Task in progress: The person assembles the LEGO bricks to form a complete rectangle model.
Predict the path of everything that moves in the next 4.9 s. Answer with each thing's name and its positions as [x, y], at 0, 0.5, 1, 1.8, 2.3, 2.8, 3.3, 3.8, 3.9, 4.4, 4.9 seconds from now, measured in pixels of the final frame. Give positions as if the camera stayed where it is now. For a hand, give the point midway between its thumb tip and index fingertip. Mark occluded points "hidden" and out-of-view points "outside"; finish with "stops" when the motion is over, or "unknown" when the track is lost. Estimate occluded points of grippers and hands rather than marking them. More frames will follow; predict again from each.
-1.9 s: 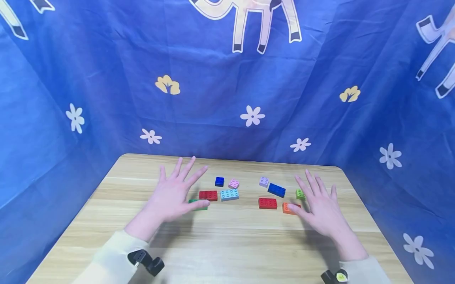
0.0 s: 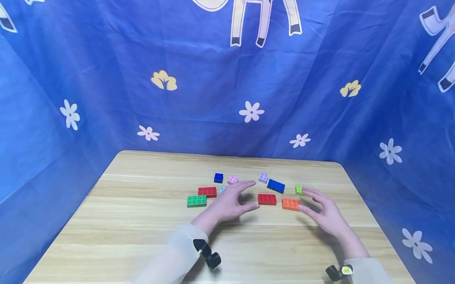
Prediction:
left hand: [246, 194] [251, 195] [253, 196] [253, 200] [251, 204] [251, 204] [253, 205] stops
right hand: [290, 200] [288, 203] [287, 205] [287, 203] [288, 204] [289, 206] [285, 208] [281, 208] stops

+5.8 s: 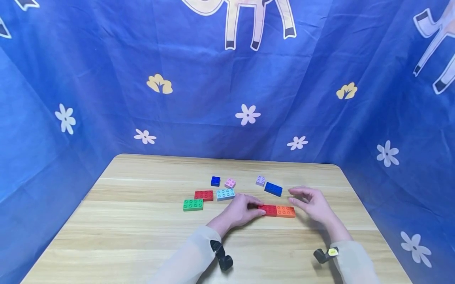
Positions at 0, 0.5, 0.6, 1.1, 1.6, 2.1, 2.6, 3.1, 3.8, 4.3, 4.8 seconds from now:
dark blue long LEGO brick: [273, 189] [273, 189] [273, 189] [273, 189] [273, 189] [274, 189] [277, 187] [278, 189] [281, 203] [279, 208] [278, 208]
right hand: [278, 196] [272, 188] [272, 188] [266, 188] [263, 189] [263, 190] [266, 188] [268, 191] [270, 204] [269, 209] [268, 210]

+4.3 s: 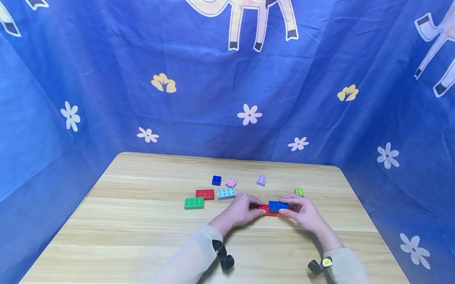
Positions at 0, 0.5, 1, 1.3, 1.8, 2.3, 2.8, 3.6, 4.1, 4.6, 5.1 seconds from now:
left hand: [254, 209] [254, 208] [255, 209] [262, 205] stops
right hand: [269, 207] [268, 209] [267, 208] [267, 208] [269, 207] [270, 208] [269, 208] [270, 210] [271, 208] [282, 198] [290, 188]

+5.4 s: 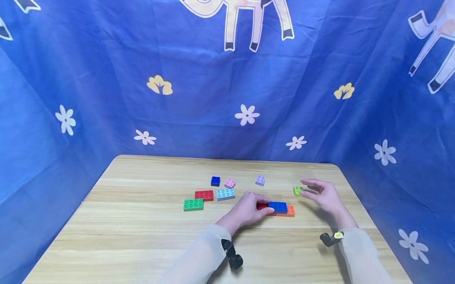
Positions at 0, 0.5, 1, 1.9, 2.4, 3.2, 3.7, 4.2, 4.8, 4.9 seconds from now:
lime green square LEGO brick: [298, 191] [298, 191] [298, 191] [300, 190] [298, 197] [291, 205] stops
right hand: [290, 188] [287, 191] [285, 192] [286, 192] [285, 200] [279, 207] stops

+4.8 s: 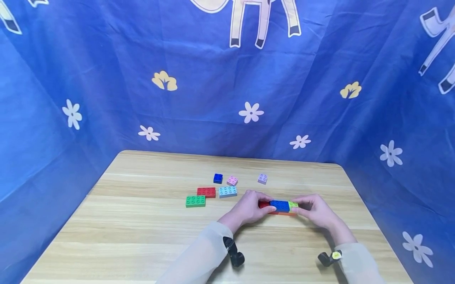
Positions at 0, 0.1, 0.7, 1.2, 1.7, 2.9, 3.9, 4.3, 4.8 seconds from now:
left hand: [264, 205] [263, 205] [264, 205] [264, 206] [265, 200] [256, 177] [255, 179] [256, 179] [260, 185]

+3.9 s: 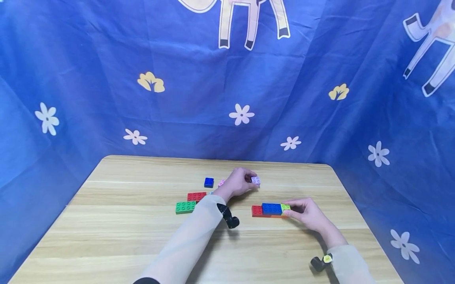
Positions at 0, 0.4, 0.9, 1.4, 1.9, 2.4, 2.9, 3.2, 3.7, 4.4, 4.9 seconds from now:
lavender square LEGO brick: [255, 181] [256, 181] [260, 187] [258, 199] [258, 207] stops
left hand: [246, 182] [247, 182] [252, 188] [250, 201] [250, 209] stops

